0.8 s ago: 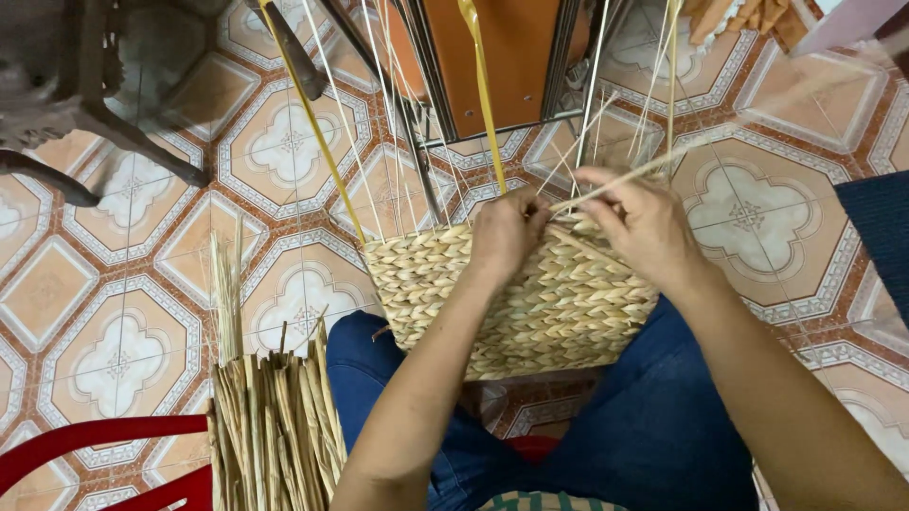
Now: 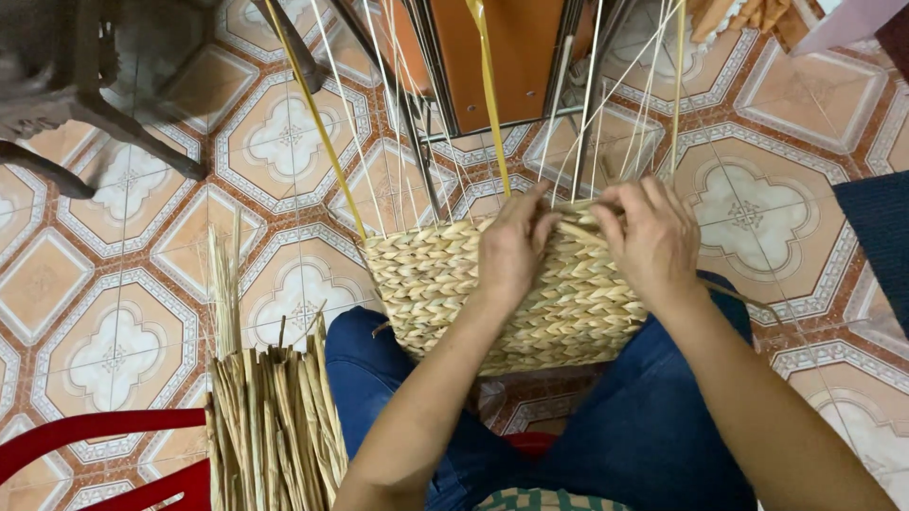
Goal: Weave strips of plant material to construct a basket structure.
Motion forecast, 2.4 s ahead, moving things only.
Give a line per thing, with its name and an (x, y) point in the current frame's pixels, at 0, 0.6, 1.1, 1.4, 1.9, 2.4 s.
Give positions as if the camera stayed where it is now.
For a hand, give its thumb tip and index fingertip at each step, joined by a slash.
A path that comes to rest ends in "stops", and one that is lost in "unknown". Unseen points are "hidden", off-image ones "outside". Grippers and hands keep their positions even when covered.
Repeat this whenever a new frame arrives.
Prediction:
long dried plant strip: (668, 258) (709, 205) (700, 139) (707, 190) (700, 247) (635, 223)
short dried plant strip: (579, 234) (584, 236) (588, 237) (597, 249) (595, 242) (594, 232)
left hand: (555, 212)/(549, 189) (564, 217)/(559, 215) (560, 208)/(562, 211) (562, 211)/(565, 209) (550, 207)/(553, 201) (577, 216)/(577, 204)
right hand: (592, 220)/(607, 212) (578, 220)/(577, 211) (628, 182)/(613, 185) (601, 205)/(595, 192) (608, 220)/(631, 221) (613, 240)/(611, 230)

